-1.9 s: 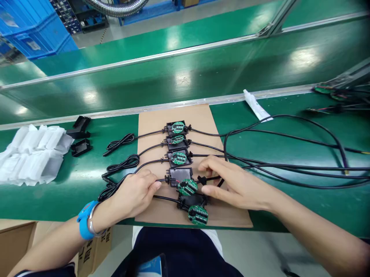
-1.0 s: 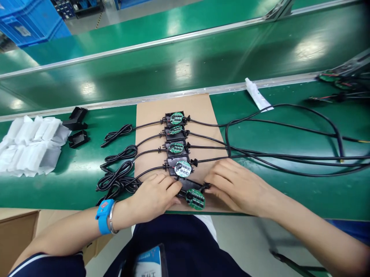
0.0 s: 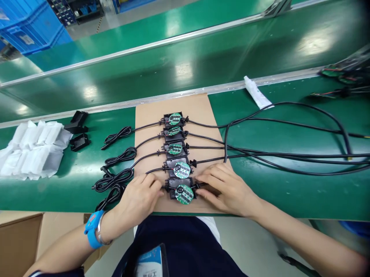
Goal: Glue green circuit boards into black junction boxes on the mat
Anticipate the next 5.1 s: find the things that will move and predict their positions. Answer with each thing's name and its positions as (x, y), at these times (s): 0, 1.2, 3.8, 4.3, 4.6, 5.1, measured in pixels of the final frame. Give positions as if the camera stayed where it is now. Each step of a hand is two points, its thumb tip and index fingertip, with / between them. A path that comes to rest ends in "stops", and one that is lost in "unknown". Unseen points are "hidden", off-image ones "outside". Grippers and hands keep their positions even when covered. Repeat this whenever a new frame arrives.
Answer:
white glue tube: (258, 94) (209, 81) (180, 83) (178, 82) (177, 84) (180, 98)
left hand: (161, 190)/(159, 189) (208, 98)/(200, 123) unknown
right hand: (200, 190)/(197, 182) (213, 101)/(202, 120) (155, 71)/(166, 91) (154, 67)/(165, 90) (156, 66)/(165, 90) (159, 73)/(168, 99)

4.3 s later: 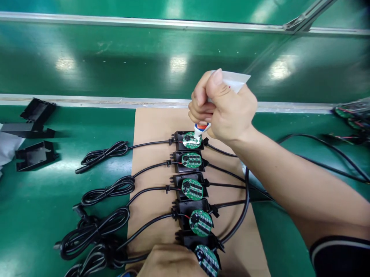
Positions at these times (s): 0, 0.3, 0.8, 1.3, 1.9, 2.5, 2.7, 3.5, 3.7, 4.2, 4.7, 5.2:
white glue tube: (222, 94) (220, 95) (224, 124) (207, 132) (229, 123) (226, 125) (285, 150) (247, 181) (252, 180) (245, 172) (274, 262) outside
right hand: (224, 58)/(206, 105) (232, 55)/(205, 104) (247, 78)/(218, 128) (214, 93)/(202, 132) (227, 98)/(220, 132) (231, 98)/(221, 130) (300, 114)/(263, 156) (253, 161)/(246, 190) (264, 158)/(253, 190) (241, 148)/(240, 175) unknown

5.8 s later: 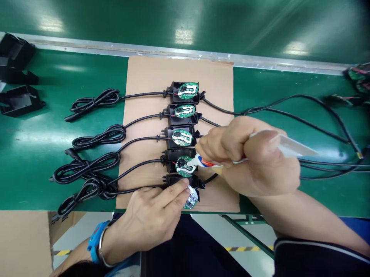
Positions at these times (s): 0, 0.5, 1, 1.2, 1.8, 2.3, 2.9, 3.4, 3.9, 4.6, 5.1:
white glue tube: (254, 154) (267, 150) (238, 192) (242, 193) (263, 195) (265, 208) (231, 200) (297, 48) (292, 72) (293, 80) (293, 80)
green circuit board with cables: (190, 198) (190, 198) (185, 196) (186, 196) (187, 196) (187, 196) (200, 210) (223, 235) (186, 195) (194, 196) (190, 196)
left hand: (178, 203)/(190, 192) (174, 221)/(187, 217) (176, 226)/(188, 222) (176, 224)/(188, 220) (176, 223)/(188, 222) (175, 221)/(187, 220) (312, 247)/(251, 209) (224, 202)/(230, 180) (147, 195)/(160, 186) (164, 200)/(163, 196) (175, 200)/(164, 202)

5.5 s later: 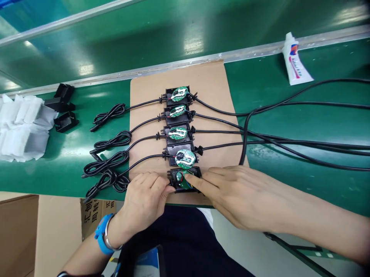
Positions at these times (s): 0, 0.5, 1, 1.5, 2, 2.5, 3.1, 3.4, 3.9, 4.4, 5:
black junction box: (184, 180) (185, 180) (184, 179) (190, 181) (190, 179) (189, 177) (189, 178) (188, 177) (186, 178) (185, 180) (187, 187)
left hand: (171, 185)/(166, 189) (168, 182)/(169, 184) (167, 183)/(170, 184) (178, 192)/(190, 190) (176, 190)/(188, 187) (180, 192)/(200, 182) (181, 191)/(196, 180) (181, 193)/(194, 180) (183, 194)/(196, 183) (167, 178)/(170, 178) (158, 156)/(161, 155)

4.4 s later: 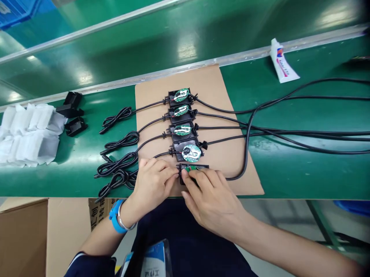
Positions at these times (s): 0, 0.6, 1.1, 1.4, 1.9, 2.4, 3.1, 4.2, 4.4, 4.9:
green circuit board with cables: (190, 172) (194, 179) stops
green circuit board with cables: (191, 153) (194, 157) (195, 152) (189, 151) (187, 150) (186, 150) (185, 149) (187, 149) (187, 150) (185, 148)
black junction box: (193, 174) (196, 181) stops
left hand: (176, 173)/(178, 174) (166, 154)/(169, 152) (172, 154)/(171, 157) (171, 153)/(170, 156) (169, 159)/(171, 157) (171, 154)/(172, 160) (166, 158)/(169, 159) (181, 160)/(186, 161) (180, 159)/(188, 158) (181, 161)/(195, 149)
right hand: (184, 191)/(182, 172) (216, 145)/(212, 144) (228, 157)/(209, 155) (216, 155)/(202, 156) (204, 154)/(190, 153) (204, 153)/(188, 153) (203, 153)/(192, 155) (205, 148)/(208, 155) (206, 149)/(210, 157) (204, 148)/(207, 149)

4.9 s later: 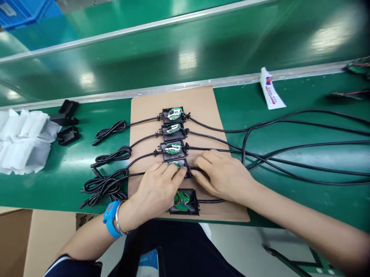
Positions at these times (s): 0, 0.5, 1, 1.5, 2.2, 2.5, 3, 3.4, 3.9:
green circuit board with cables: (176, 165) (178, 165) (175, 167) (173, 164) (175, 176) stops
black junction box: (178, 168) (179, 168) (176, 170) (174, 168) (176, 176) stops
left hand: (171, 180)/(185, 168) (171, 178)/(181, 170) (158, 169)/(161, 171) (157, 171)/(160, 173) (152, 152)/(153, 156) (156, 151)/(155, 153) (154, 154)/(155, 154) (152, 150)/(155, 153) (154, 148)/(155, 152)
right hand: (194, 168)/(197, 169) (199, 167)/(195, 175) (165, 186)/(170, 180) (164, 187)/(169, 178) (211, 153)/(194, 148) (197, 150)/(182, 150) (183, 152)/(174, 153) (183, 155)/(175, 153) (183, 157)/(175, 151)

